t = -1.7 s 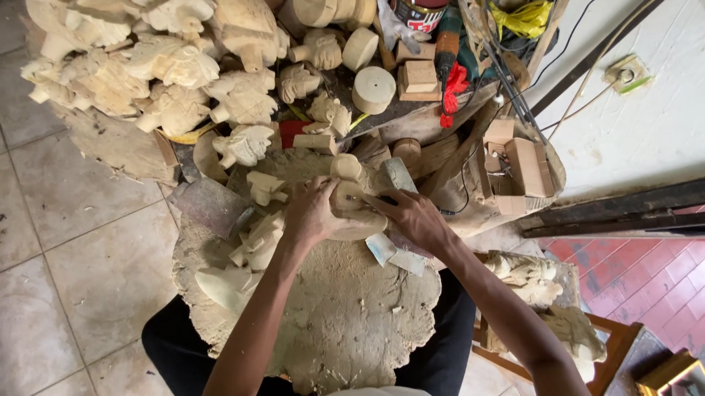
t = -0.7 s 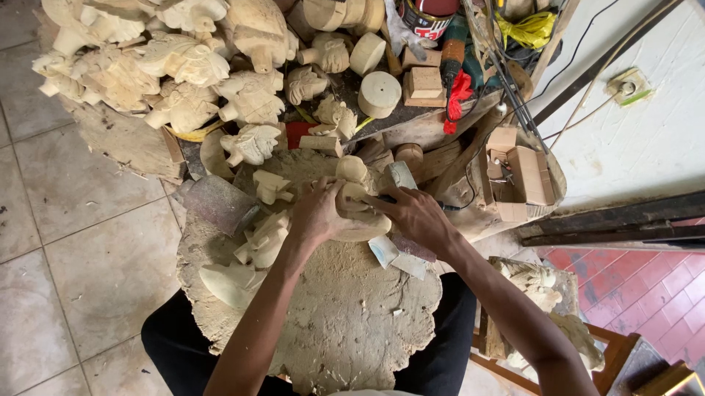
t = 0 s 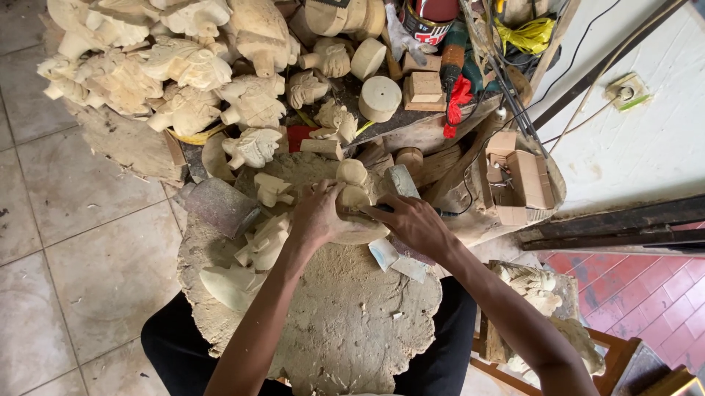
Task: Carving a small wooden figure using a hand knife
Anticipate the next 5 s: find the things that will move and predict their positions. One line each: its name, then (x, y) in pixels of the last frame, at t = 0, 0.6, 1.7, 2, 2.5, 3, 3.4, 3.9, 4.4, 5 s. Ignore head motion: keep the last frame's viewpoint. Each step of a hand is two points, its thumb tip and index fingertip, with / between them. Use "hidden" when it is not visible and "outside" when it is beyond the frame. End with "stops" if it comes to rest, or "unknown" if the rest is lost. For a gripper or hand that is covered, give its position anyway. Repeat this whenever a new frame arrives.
right hand: (383, 216)/(366, 211) (381, 215)/(368, 210) (384, 218)/(370, 212) (387, 216)/(377, 210) (393, 214)/(381, 203) (393, 213)/(381, 204) (394, 213)/(382, 201) (390, 213)/(382, 200) (394, 208)/(383, 191) (390, 203)/(380, 188)

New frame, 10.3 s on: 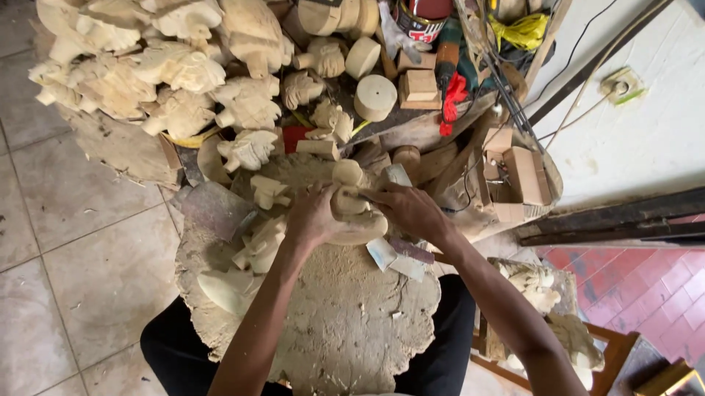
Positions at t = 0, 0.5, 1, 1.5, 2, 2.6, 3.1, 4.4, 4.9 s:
right hand: (377, 206)/(367, 199) (372, 209)/(359, 199) (372, 206)/(359, 198) (369, 204)/(358, 197) (379, 209)/(369, 203) (368, 199)/(358, 194) (368, 195)/(354, 185) (381, 211)/(370, 197) (385, 206)/(375, 196)

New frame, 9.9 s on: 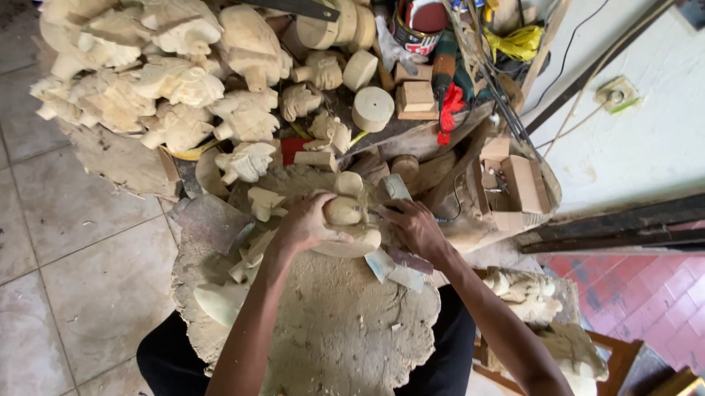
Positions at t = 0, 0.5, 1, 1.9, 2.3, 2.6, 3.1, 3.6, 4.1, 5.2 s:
slim dark carving tool: (389, 211) (383, 213) (379, 220) (381, 213) (388, 206) (377, 210) (371, 207) stops
left hand: (348, 245)/(335, 199) (348, 246)/(335, 201) (361, 241)/(337, 204) (369, 240)/(336, 193) (357, 239)/(327, 191) (342, 233)/(329, 176) (353, 233)/(333, 181) (351, 226)/(329, 180) stops
right hand: (387, 220)/(379, 213) (373, 230)/(372, 217) (380, 224)/(366, 225) (380, 221)/(365, 217) (389, 208)/(380, 203) (385, 217)/(370, 208) (382, 213)/(366, 206) (379, 216)/(361, 206) stops

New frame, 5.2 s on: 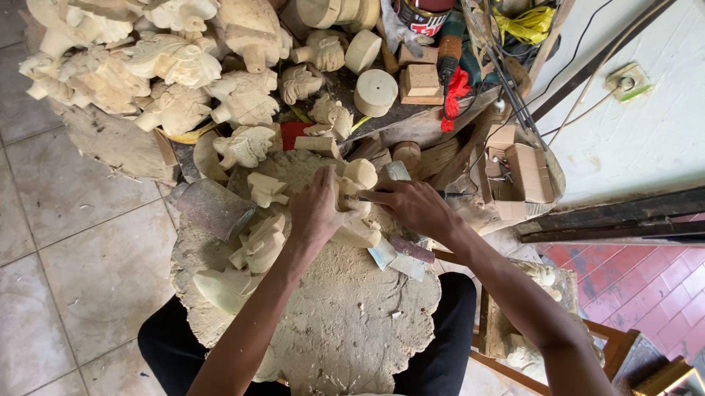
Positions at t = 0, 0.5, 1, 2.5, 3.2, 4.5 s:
left hand: (354, 213)/(333, 168) (354, 213)/(333, 166) (354, 213)/(333, 167) (354, 213)/(332, 167) (344, 220)/(324, 165) (354, 229)/(342, 182)
right hand: (379, 204)/(366, 197) (380, 208)/(366, 200) (379, 200)/(364, 195) (379, 194)/(365, 187) (384, 216)/(373, 211) (386, 200)/(380, 182)

